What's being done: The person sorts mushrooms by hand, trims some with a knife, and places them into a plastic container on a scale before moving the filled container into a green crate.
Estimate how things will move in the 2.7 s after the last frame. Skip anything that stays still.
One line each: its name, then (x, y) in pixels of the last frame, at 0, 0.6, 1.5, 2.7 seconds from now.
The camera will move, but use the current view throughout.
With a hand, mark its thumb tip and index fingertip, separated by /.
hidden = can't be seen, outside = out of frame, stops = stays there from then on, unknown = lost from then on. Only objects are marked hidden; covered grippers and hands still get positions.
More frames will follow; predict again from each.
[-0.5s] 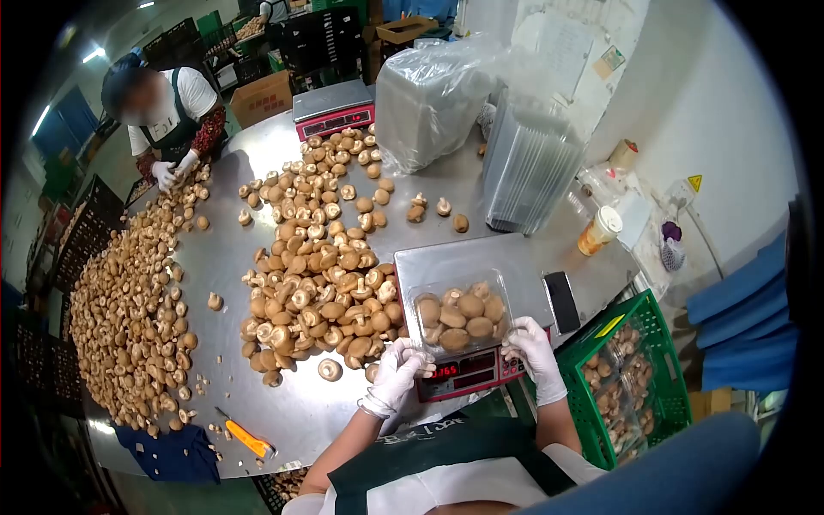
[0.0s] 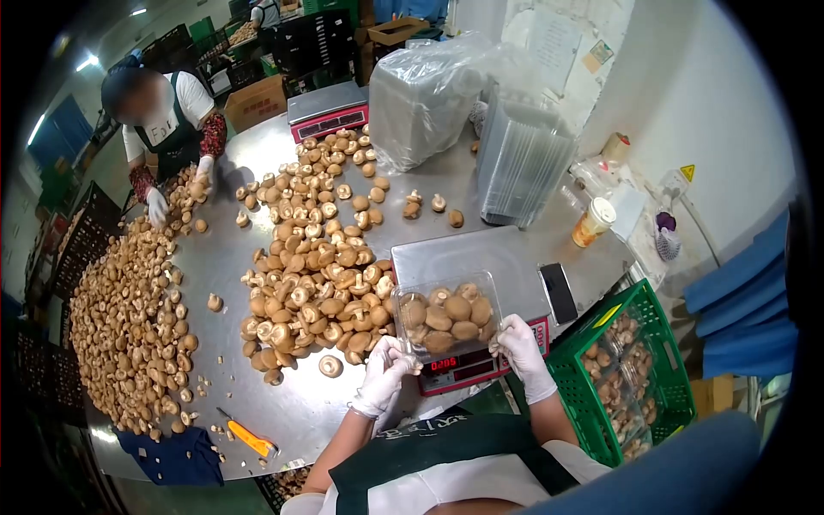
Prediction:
clear plastic container filled with mushrooms: (445, 318) (450, 360) (653, 396) hidden
left hand: (410, 359)/(406, 348) (443, 378)/(441, 345) (382, 330)/(357, 304) (296, 424)/(277, 418)
right hand: (498, 336)/(501, 329) (477, 374)/(485, 329) (661, 400)/(662, 408) (541, 128)/(544, 137)

